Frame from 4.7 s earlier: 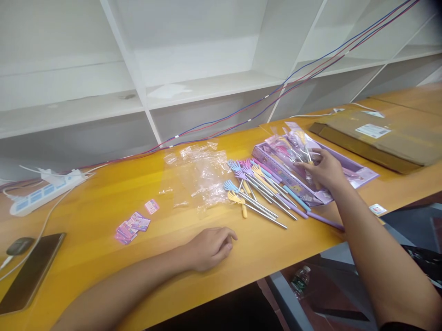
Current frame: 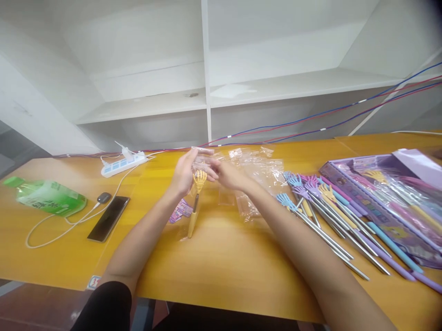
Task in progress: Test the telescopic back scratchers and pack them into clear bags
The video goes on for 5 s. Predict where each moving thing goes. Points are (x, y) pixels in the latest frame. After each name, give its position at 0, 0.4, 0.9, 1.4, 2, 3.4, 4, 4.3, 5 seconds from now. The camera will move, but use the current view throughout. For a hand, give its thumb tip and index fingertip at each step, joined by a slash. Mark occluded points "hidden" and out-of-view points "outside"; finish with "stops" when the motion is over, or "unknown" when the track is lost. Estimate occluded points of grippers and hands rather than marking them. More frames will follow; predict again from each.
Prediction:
yellow back scratcher in a clear bag: (196, 202) (195, 201) (200, 205) (202, 201) (205, 203) (204, 209) (206, 211) stops
small pink label card: (204, 152) (222, 144) (203, 165) (207, 163) (225, 139) (217, 147) (219, 151) (222, 151) (216, 160)
left hand: (201, 146)/(212, 154) (198, 144)/(209, 155) (200, 148)/(205, 159) (201, 147)/(208, 161) (213, 157)/(210, 143) (191, 150)/(215, 141) (191, 150)/(218, 145) (193, 153)/(220, 146) (192, 154)/(220, 142)
right hand: (211, 173)/(208, 175) (227, 146)/(230, 149) (211, 166)/(218, 174) (213, 162)/(218, 167) (225, 147)/(230, 140) (228, 148)/(225, 146) (231, 149)/(222, 148) (234, 147)/(226, 146) (228, 154)/(222, 155)

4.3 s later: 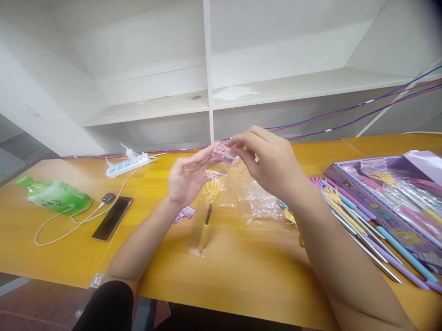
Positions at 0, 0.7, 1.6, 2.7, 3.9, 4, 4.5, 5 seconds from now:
yellow back scratcher in a clear bag: (208, 213) (208, 214) (209, 213) (214, 208) (215, 207) (215, 207) hidden (406, 210)
small pink label card: (223, 153) (218, 161) (215, 164) (222, 163) (217, 158) (215, 157) (308, 127) (345, 149)
left hand: (195, 155)/(221, 147) (194, 155)/(222, 143) (194, 157)/(218, 141) (219, 162)/(225, 160) (212, 156)/(217, 159) (210, 155)/(216, 157) (196, 150)/(203, 147) (199, 154)/(206, 150)
right hand: (236, 149)/(228, 147) (229, 156)/(224, 156) (227, 164)/(217, 160) (230, 161)/(229, 167) (227, 156)/(233, 163) (231, 155)/(234, 163) (297, 194)/(303, 198) (385, 182)/(400, 183)

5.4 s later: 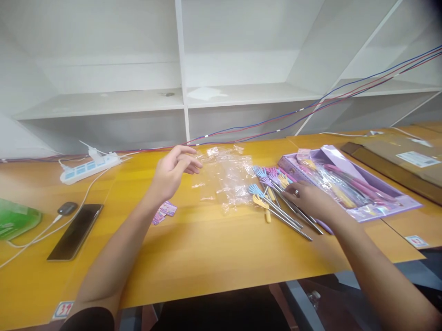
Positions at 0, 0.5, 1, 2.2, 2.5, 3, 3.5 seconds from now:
purple telescopic back scratcher: hidden hidden (328, 190) (298, 177) (222, 154) (306, 137) (287, 153)
purple handle grip: (331, 227) (338, 230) (344, 232) hidden (196, 157) (210, 177) (210, 184)
left hand: (189, 158)/(195, 156) (192, 162)/(199, 159) (197, 166)/(204, 161) (214, 172)/(217, 170) (188, 150)/(190, 155) (215, 185)/(196, 188) (212, 189)/(198, 192)
right hand: (284, 192)/(289, 193) (304, 183)/(302, 185) (329, 200)/(333, 209) (267, 185)/(268, 182) (196, 162)/(195, 160) (329, 100)/(313, 149) (332, 110)/(294, 158)

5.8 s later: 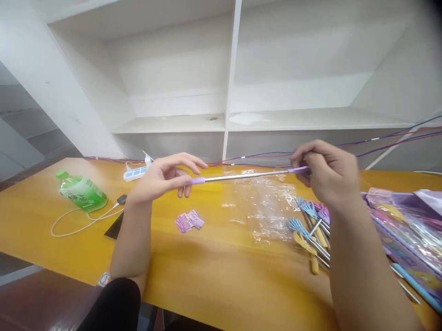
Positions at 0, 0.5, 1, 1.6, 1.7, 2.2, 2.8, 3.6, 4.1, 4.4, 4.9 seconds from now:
purple telescopic back scratcher: (249, 175) (245, 181) (242, 175) (246, 178) (248, 179) (249, 181) (248, 183) (239, 188) (238, 186) (235, 177) (234, 177)
purple handle grip: (191, 182) (192, 177) (194, 175) (205, 180) (206, 181) (207, 182) (212, 184) (212, 188) (219, 186) (211, 182) (200, 175)
left hand: (195, 177)/(198, 175) (188, 154)/(191, 162) (190, 157)/(192, 166) (203, 165)/(204, 176) (204, 166)/(204, 176) (204, 167)/(204, 178) (207, 170)/(207, 181) (207, 172)/(207, 184) (226, 189)/(221, 190) (224, 180)/(227, 178) (224, 179)/(228, 177)
right hand: (299, 156)/(293, 160) (292, 184)/(277, 187) (279, 157)/(274, 169) (279, 161)/(274, 174) (283, 161)/(277, 174) (280, 165)/(277, 178) (275, 169)/(271, 179) (255, 180)/(253, 191) (246, 189)/(249, 194) (247, 181)/(238, 182) (250, 181)/(240, 184)

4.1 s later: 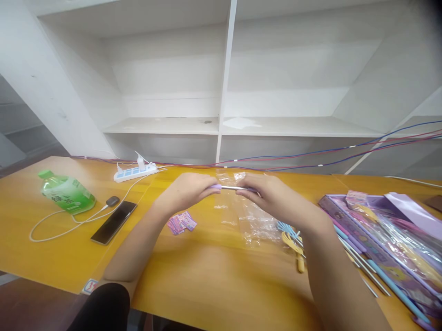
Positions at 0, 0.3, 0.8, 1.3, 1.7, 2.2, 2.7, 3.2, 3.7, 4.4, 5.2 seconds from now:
purple telescopic back scratcher: (231, 188) (227, 179) (226, 180) (224, 173) (223, 170) (229, 162) (231, 163) (255, 152) (264, 151) (264, 155) (263, 159)
purple handle grip: (212, 188) (205, 183) (193, 177) hidden hidden hidden hidden hidden (163, 148) (170, 153) (181, 159)
left hand: (219, 191)/(214, 192) (217, 182)/(220, 180) (217, 181)/(221, 179) (211, 174)/(213, 175) (206, 169)/(208, 171) (197, 163)/(199, 164) (195, 162)/(197, 163) (169, 152)/(170, 151) (169, 150)/(159, 152) (163, 147)/(164, 159) (178, 155)/(179, 166)
right hand: (238, 191)/(241, 196) (239, 183)/(231, 184) (242, 183)/(232, 186) (243, 177)/(231, 176) (246, 172)/(231, 171) (267, 165)/(252, 165) (270, 163)/(257, 164) (353, 151)/(341, 151) (371, 157)/(360, 148) (356, 158)/(348, 152) (335, 157)/(337, 157)

